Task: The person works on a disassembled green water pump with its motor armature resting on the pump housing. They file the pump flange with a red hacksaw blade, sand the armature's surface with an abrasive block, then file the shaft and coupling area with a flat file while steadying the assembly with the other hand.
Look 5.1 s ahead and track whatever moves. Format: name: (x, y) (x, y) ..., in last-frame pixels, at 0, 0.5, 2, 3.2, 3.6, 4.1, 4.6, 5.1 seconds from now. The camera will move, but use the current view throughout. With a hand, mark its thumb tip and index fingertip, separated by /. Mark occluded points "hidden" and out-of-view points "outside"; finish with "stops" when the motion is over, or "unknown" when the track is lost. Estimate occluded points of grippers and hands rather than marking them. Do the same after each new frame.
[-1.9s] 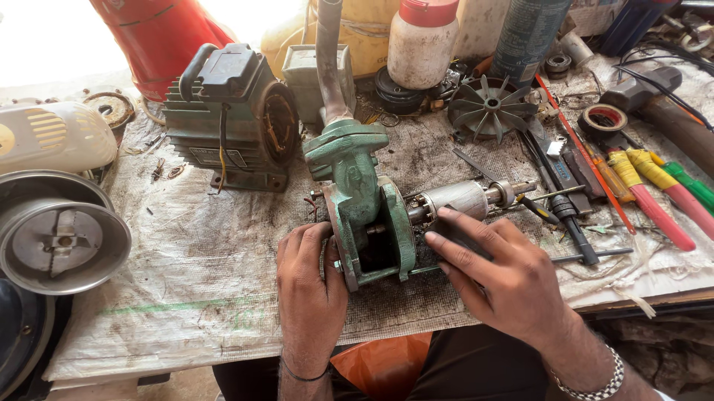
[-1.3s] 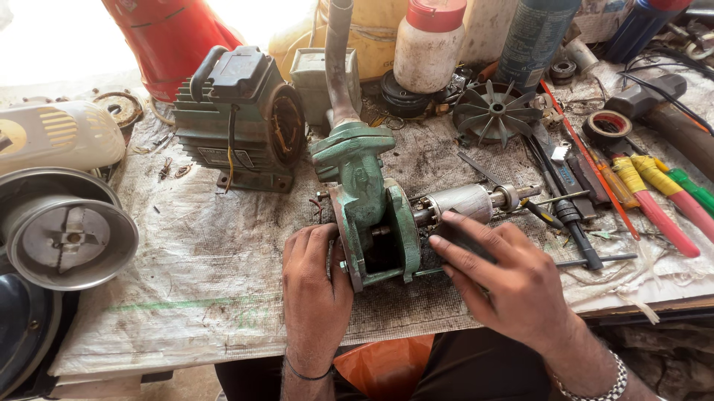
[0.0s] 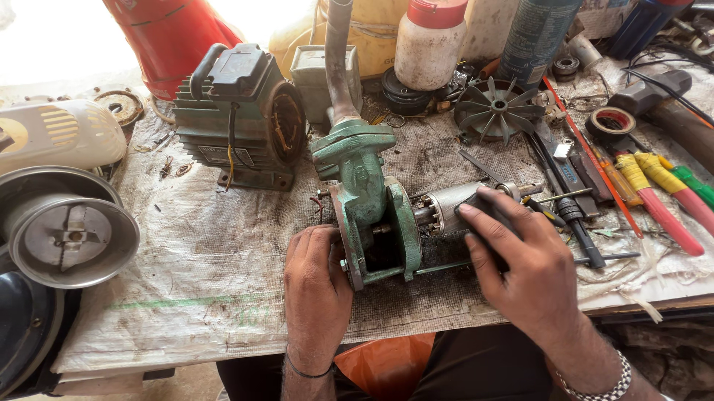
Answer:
dark abrasive sanding block: (486, 221) (481, 220) (481, 219) (468, 230) (475, 226) (466, 231) (479, 220) (481, 221)
right hand: (466, 245)/(459, 213) (461, 248)/(453, 217) (456, 254)/(447, 224) (454, 258)/(442, 225) (458, 252)/(450, 220) (453, 259)/(442, 228) (459, 249)/(451, 218) (463, 245)/(457, 215)

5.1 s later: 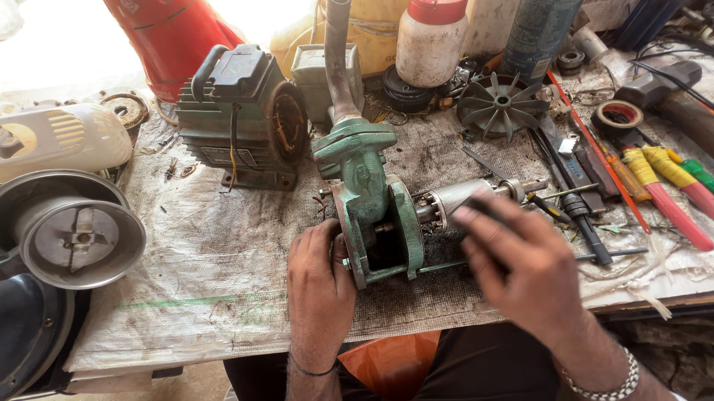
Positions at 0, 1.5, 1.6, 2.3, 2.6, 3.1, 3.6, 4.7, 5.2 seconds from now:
dark abrasive sanding block: (484, 219) (484, 218) (490, 218) (463, 239) (465, 238) (478, 226) (487, 215) stops
left hand: (336, 243)/(340, 222) (336, 249)/(342, 225) (336, 248)/(341, 224) (338, 246)/(340, 225) (338, 246)/(341, 226) (337, 249)/(341, 227) (340, 254)/(344, 233) stops
right hand: (466, 244)/(459, 214) (467, 246)/(460, 214) (467, 246)/(460, 214) (458, 260)/(445, 231) (459, 258)/(447, 227) (461, 256)/(449, 225) (467, 243)/(460, 211) stops

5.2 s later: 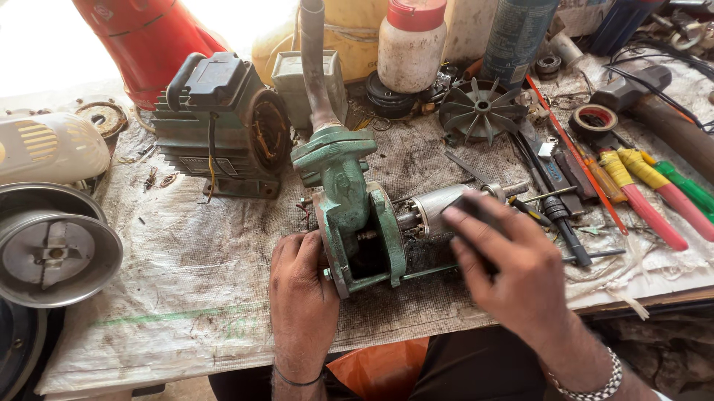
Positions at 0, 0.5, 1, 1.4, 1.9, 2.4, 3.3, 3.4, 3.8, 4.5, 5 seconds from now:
dark abrasive sanding block: (471, 219) (450, 238) (450, 240) (470, 224) (456, 234) (451, 247) (576, 186) (576, 188) (575, 195) (512, 226) (451, 275)
green water pump with armature: (361, 212) (360, 211) (365, 211) (370, 210) (369, 210) (370, 209) (375, 206) (375, 206) (370, 207) (370, 206) (360, 214)
left hand: (320, 264)/(329, 234) (319, 266)/(329, 237) (323, 264)/(329, 236) (325, 261)/(333, 238) (326, 260)/(332, 238) (326, 254)/(328, 232) (326, 245)/(325, 227) (322, 241)/(325, 228) (327, 255)/(324, 227) (334, 257)/(325, 219) (352, 269)/(309, 223)
right hand: (452, 249)/(443, 219) (441, 262)/(430, 231) (441, 269)/(425, 239) (452, 250)/(441, 220) (449, 255)/(439, 227) (446, 260)/(434, 233) (564, 199)/(590, 144) (562, 203)/(589, 146) (551, 210)/(585, 169) (488, 235)/(508, 196) (452, 279)/(449, 249)

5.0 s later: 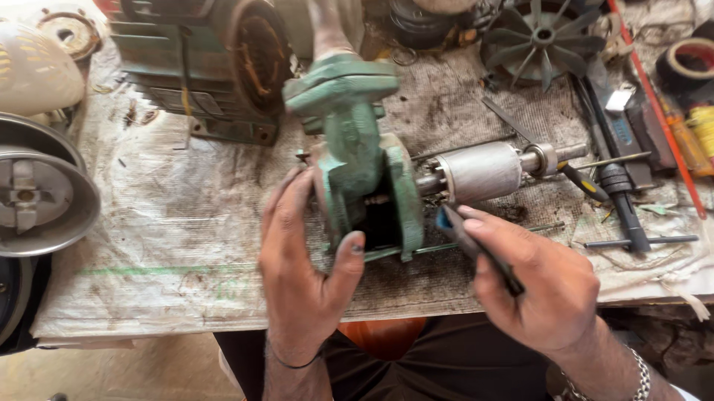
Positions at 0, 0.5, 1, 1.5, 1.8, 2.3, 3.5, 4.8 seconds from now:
dark abrasive sanding block: (474, 245) (464, 246) (453, 248) (452, 248) (486, 259) outside outside outside
green water pump with armature: (373, 167) (355, 176) (373, 170) (347, 157) (343, 157) (349, 158) (334, 160) (339, 158)
hammer with wooden handle: outside outside outside outside outside outside outside (633, 157)
flat file with yellow-black handle: outside outside outside outside outside hidden outside (656, 186)
left hand: (359, 233)/(311, 174) (326, 233)/(290, 179) (418, 170)/(340, 124) (453, 199)/(438, 161) (445, 206)/(434, 158) (454, 205)/(434, 149) (442, 207)/(415, 151) (438, 210)/(424, 160)
right hand: (476, 250)/(477, 216) (447, 272)/(452, 218) (446, 263)/(443, 210) (440, 263)/(446, 213) (462, 256)/(466, 218) (681, 147)/outside outside (639, 181)/(661, 131)

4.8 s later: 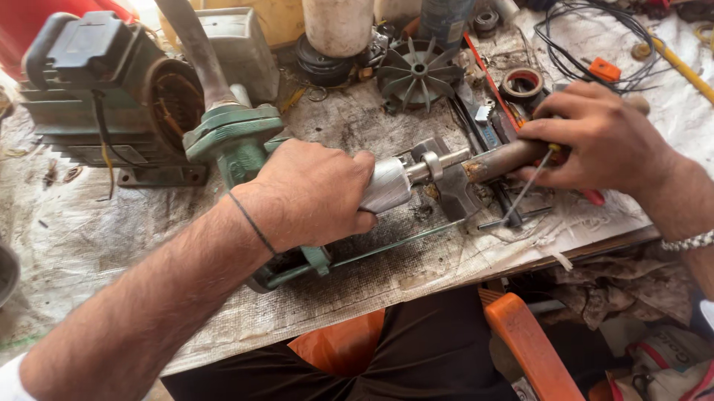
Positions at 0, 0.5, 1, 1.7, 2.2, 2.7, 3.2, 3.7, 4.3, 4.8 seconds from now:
green water pump with armature: (268, 192) (261, 203) (250, 202) (257, 203) (259, 208) (256, 207) stops
flat file with yellow-black handle: (533, 178) (543, 192) (564, 210) (480, 185) (462, 187) (446, 170) (447, 178) (451, 191) (455, 184) (448, 200)
left hand: (364, 225)/(346, 183) (358, 250)/(337, 202) (355, 241)/(332, 195) (367, 212)/(358, 174) (373, 221)/(378, 175) (370, 221)/(382, 167) (387, 210)/(386, 168) (402, 224)/(387, 167) (403, 226)/(391, 172) (386, 225)/(385, 174)
right hand: (523, 176)/(527, 135) (536, 180)/(546, 141) (517, 198)/(544, 155) (498, 228)/(509, 206) (479, 249)/(474, 208) (465, 240)/(459, 203) (465, 244)/(457, 200) (470, 255)/(464, 216) (486, 254)/(477, 212) (465, 253)/(451, 209)

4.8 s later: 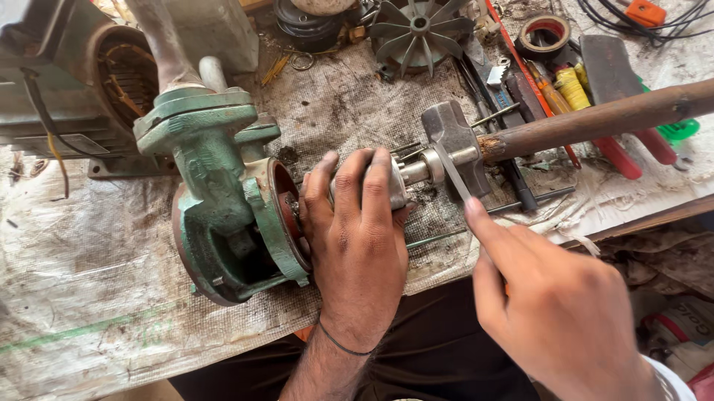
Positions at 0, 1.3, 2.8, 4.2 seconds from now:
flat file with yellow-black handle: (455, 178) (447, 167) (458, 165) (575, 121)
left hand: (387, 208)/(383, 152) (386, 204)/(379, 155) (408, 208)/(379, 148) (400, 203)/(387, 145)
right hand: (475, 236)/(459, 188) (470, 243)/(459, 190) (496, 256)/(483, 211) (572, 132)/(578, 105)

